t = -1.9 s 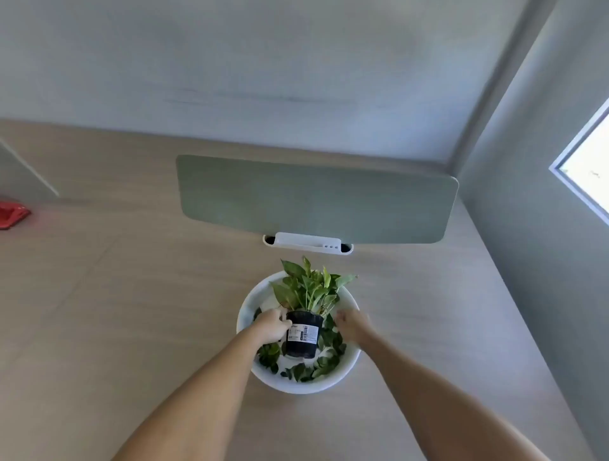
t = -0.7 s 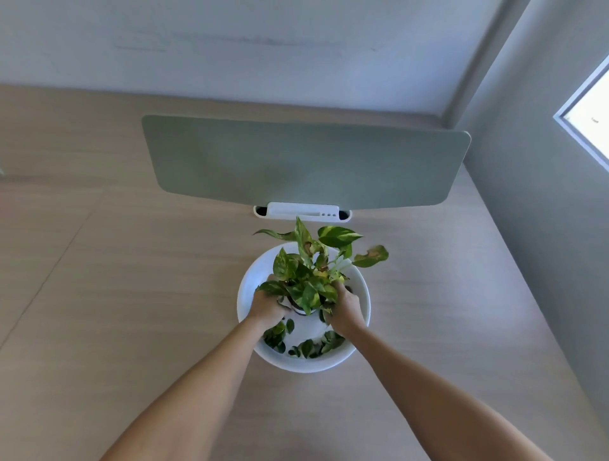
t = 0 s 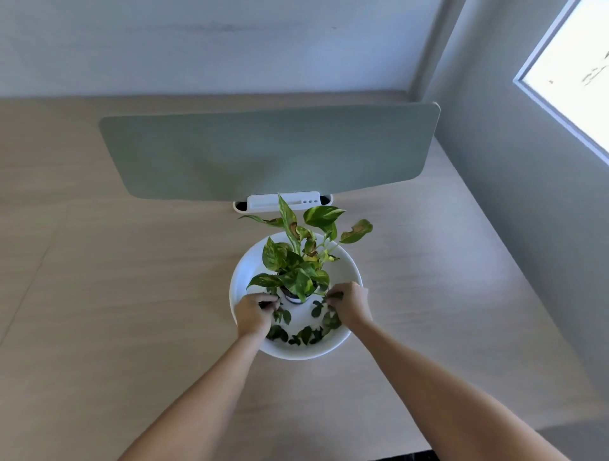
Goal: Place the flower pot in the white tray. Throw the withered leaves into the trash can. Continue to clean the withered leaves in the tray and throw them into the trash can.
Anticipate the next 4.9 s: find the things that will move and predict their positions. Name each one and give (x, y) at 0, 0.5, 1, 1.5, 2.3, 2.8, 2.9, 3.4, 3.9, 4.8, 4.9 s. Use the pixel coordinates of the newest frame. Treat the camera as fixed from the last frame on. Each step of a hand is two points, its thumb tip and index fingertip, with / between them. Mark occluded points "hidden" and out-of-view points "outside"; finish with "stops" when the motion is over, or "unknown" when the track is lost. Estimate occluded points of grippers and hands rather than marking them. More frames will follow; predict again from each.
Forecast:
bunch of loose leaves: (267, 305) (347, 331) outside outside hidden hidden hidden hidden hidden hidden hidden
bunch of loose leaves: (335, 297) (395, 311) outside outside hidden hidden hidden hidden hidden hidden hidden
small bunch of loose leaves: (277, 334) (277, 334) (277, 334) (277, 334) (277, 334) (277, 334) (277, 333) (277, 328) (269, 304) outside outside
small bunch of loose leaves: (330, 321) (330, 321) (330, 321) (330, 321) (330, 321) (330, 321) (330, 321) (329, 321) (346, 301) outside outside
left hand: (270, 306)/(277, 301) (338, 329)/(342, 323) (541, 458)/outside outside/(484, 459) (567, 426)/(576, 421) (315, 356)/(317, 355) (285, 344)/(285, 345) (298, 340)/(281, 314) (284, 313)/(279, 309) outside outside
right hand: (333, 302)/(326, 300) (392, 313)/(391, 307) outside outside outside/(605, 435) (380, 323)/(384, 312) (345, 325)/(352, 308) (321, 331)/(329, 303) (341, 308)/(340, 307) outside outside

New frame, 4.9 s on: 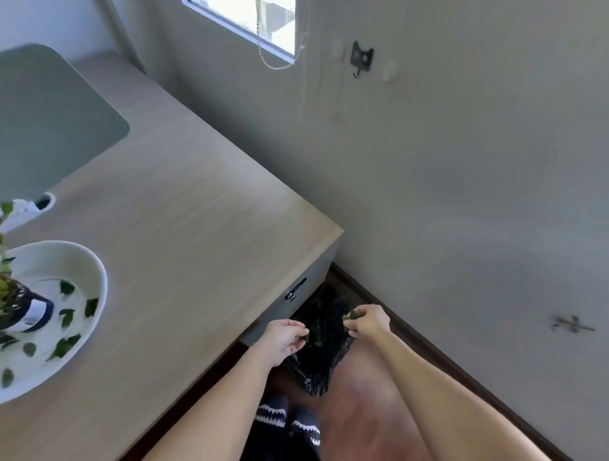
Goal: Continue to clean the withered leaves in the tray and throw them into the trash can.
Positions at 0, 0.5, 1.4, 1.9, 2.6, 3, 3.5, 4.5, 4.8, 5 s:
small bunch of loose leaves: (305, 336) (316, 325) hidden hidden hidden hidden hidden hidden hidden hidden
small bunch of loose leaves: (351, 316) (331, 325) hidden hidden hidden hidden hidden hidden hidden hidden
few dark leaves: (8, 341) (8, 341) (8, 341) (8, 341) (26, 342) outside (141, 305) (305, 327) (308, 334) (308, 334)
few green leaves: (90, 307) (90, 307) (90, 307) (90, 307) (74, 308) (70, 298) (210, 265) (331, 319) (319, 333) (319, 333)
left hand: (307, 337)/(305, 331) (309, 325)/(306, 320) (109, 334)/(111, 334) outside (15, 342)/(21, 331) outside/(3, 350) (151, 313)/(147, 311) (306, 334)/(303, 325) (308, 331)/(307, 324) (297, 322)/(302, 319)
right hand: (346, 327)/(346, 324) (348, 331)/(347, 323) (200, 262)/(200, 257) (76, 287)/(70, 289) (66, 318)/(67, 309) (72, 293)/(70, 296) (216, 259)/(219, 260) (341, 324)/(337, 317) (344, 315)/(338, 307) (342, 291)/(336, 286)

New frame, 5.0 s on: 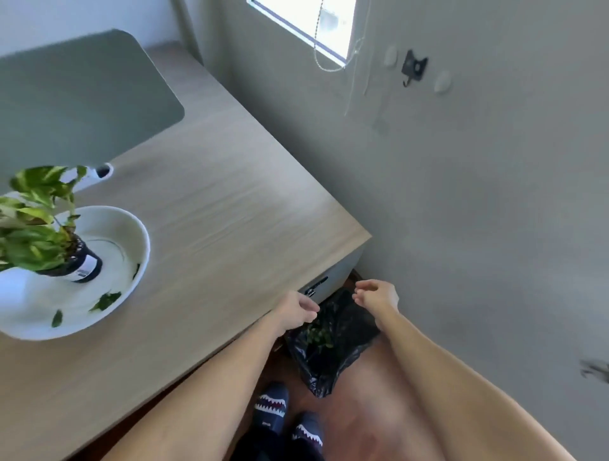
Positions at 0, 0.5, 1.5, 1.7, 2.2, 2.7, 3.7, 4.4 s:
small clump of dark leaves: (106, 301) (106, 301) (105, 304) (95, 303) (56, 292) (232, 279) (321, 327) hidden
small dark leaf: (136, 271) (136, 271) (130, 275) (129, 276) (145, 243) (296, 266) hidden hidden
left hand: (313, 317)/(318, 314) (129, 309)/(123, 310) (89, 305)/(87, 302) (76, 311)/(88, 309) (67, 298)/(53, 297) (236, 291)/(228, 286) (317, 326)/(314, 321) (158, 299)/(160, 297)
right hand: (362, 295)/(356, 288) (216, 255)/(212, 251) (129, 265)/(132, 265) (127, 263)/(130, 267) (141, 248)/(141, 247) (293, 271)/(294, 272) (353, 328)/(351, 326) (256, 259)/(253, 261)

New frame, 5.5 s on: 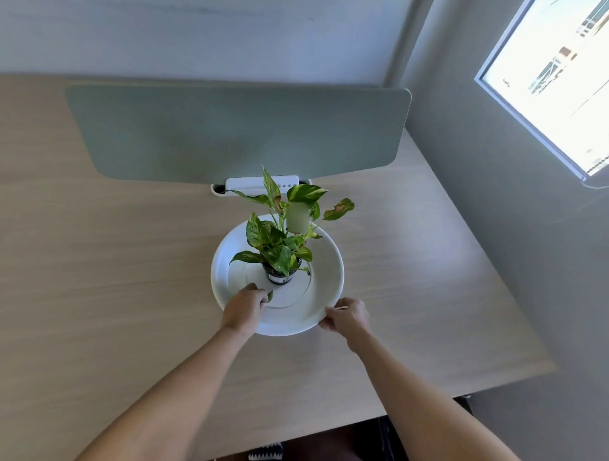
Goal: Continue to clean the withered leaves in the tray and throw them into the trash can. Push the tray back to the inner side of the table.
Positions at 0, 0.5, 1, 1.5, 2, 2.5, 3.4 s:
green plant in black pot: (282, 247) (282, 247) (282, 247) (282, 247) (282, 247) (282, 247) (275, 229)
round white tray: (278, 276) (278, 276) (278, 276) (278, 276) (278, 276) (278, 276) (275, 256)
small green leaf: (269, 296) (269, 293) (330, 317) (449, 432) (448, 434) hidden hidden
left hand: (262, 303)/(260, 309) (267, 293)/(264, 297) (331, 322)/(334, 319) (449, 433)/(453, 434) (451, 444)/(447, 431) (463, 441)/(451, 431) (237, 276)/(251, 289)
right hand: (328, 312)/(329, 311) (329, 313)/(329, 311) (398, 327)/(397, 329) (484, 380)/(494, 350) (481, 382)/(489, 351) (485, 381)/(494, 351) (319, 276)/(320, 281)

